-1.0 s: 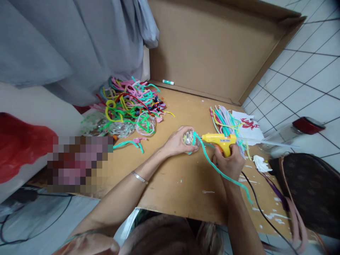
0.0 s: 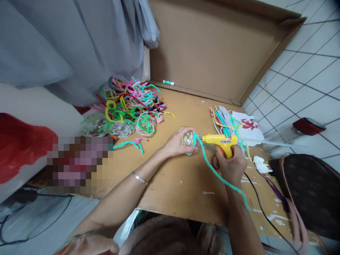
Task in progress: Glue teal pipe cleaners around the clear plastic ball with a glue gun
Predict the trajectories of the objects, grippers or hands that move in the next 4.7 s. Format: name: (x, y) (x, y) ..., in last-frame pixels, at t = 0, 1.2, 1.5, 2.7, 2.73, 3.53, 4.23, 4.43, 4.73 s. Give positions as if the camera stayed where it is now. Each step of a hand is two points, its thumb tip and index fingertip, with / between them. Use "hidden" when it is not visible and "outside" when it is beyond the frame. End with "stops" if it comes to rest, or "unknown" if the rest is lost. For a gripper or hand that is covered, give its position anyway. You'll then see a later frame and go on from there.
yellow glue gun: (223, 142) (223, 142) (222, 142) (222, 142) (222, 142) (228, 139) (216, 146) stops
long teal pipe cleaner: (217, 175) (218, 173) (219, 174) (238, 163) (235, 164) (220, 172) (225, 173) (226, 169) (242, 158)
right hand: (219, 148)/(226, 151) (219, 147)/(225, 150) (218, 148)/(225, 151) (218, 148)/(225, 150) (218, 147)/(225, 150) (226, 145)/(225, 152) (218, 149)/(221, 144) (205, 149)/(207, 140) (209, 146)/(203, 141)

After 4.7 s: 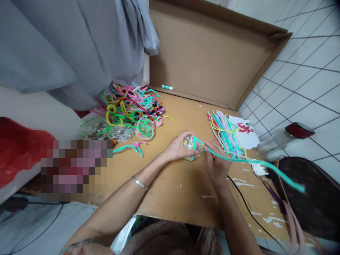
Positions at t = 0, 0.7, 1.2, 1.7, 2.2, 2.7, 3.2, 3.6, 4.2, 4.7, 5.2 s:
clear plastic ball: (191, 145) (190, 146) (189, 146) (189, 146) (190, 146) (191, 145) (190, 146) (190, 148) (191, 149) (189, 144) (182, 134)
long teal pipe cleaner: (239, 161) (240, 160) (237, 160) (237, 162) (237, 161) (235, 160) (235, 159) (234, 158) (233, 156) (223, 137) (181, 89)
left hand: (198, 154)/(194, 137) (197, 154)/(194, 138) (197, 154)/(194, 138) (196, 154)/(193, 138) (196, 155)/(194, 138) (197, 155)/(195, 131) (197, 154)/(197, 134) (192, 166)/(197, 139) (192, 164)/(197, 141) (196, 155)/(191, 135) (187, 138)/(178, 126)
right hand: (208, 149)/(202, 145) (204, 151)/(198, 148) (203, 153)/(196, 150) (201, 154)/(193, 149) (201, 154)/(193, 150) (200, 153)/(194, 150) (199, 153)/(192, 149) (199, 152)/(193, 149) (199, 151)/(193, 148) (203, 149)/(200, 142) (208, 155)/(218, 155)

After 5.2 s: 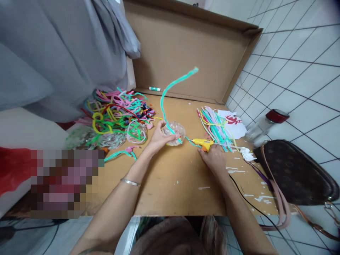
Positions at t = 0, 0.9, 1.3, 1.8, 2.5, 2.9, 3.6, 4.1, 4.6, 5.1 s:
clear plastic ball: (174, 133) (177, 135) (177, 137) (174, 135) (176, 137) (179, 139) (181, 145) stops
yellow glue gun: (205, 144) (225, 132) (218, 133) (210, 134) (269, 129) (219, 127) (207, 134) (209, 134) stops
long teal pipe cleaner: (167, 90) (170, 93) (171, 94) (170, 91) (169, 91) (189, 95) (210, 116) (216, 122) (216, 123) (219, 125)
short teal pipe cleaner: (191, 142) (191, 142) (191, 142) (191, 142) (230, 119) hidden hidden hidden hidden hidden
left hand: (179, 136)/(168, 125) (182, 138)/(171, 126) (182, 140)/(172, 127) (180, 137)/(169, 126) (181, 138)/(170, 126) (184, 142)/(175, 129) (187, 151)/(182, 135) (189, 154)/(185, 138) stops
right hand: (201, 149)/(210, 148) (219, 138)/(222, 142) unknown

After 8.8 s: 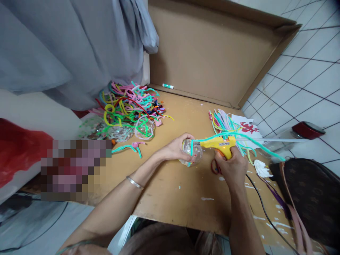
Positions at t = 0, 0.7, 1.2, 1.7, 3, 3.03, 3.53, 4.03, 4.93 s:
yellow glue gun: (222, 145) (222, 145) (222, 145) (223, 144) (217, 148) (217, 148) (212, 143) stops
long teal pipe cleaner: (235, 134) (234, 134) (235, 133) (234, 132) (225, 130) (225, 128) (224, 133) (223, 130) (234, 147)
right hand: (218, 152)/(226, 156) (218, 151)/(225, 156) (218, 152)/(226, 156) (218, 151)/(225, 156) (220, 153)/(220, 152) (220, 154)/(220, 154) unknown

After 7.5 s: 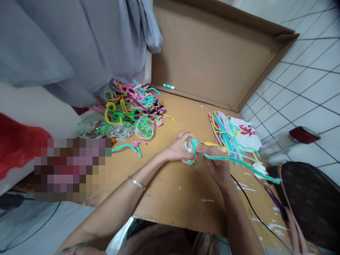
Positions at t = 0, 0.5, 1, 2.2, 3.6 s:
long teal pipe cleaner: (234, 160) (233, 159) (233, 157) (231, 154) (228, 150)
left hand: (195, 160)/(195, 140) (196, 158)/(196, 137) (198, 159)/(196, 136) (193, 169)/(198, 142) (197, 161)/(197, 142)
right hand: (205, 154)/(195, 151) (205, 154)/(195, 151) (204, 153)/(196, 151) (205, 153)/(197, 151) (208, 148)/(203, 145)

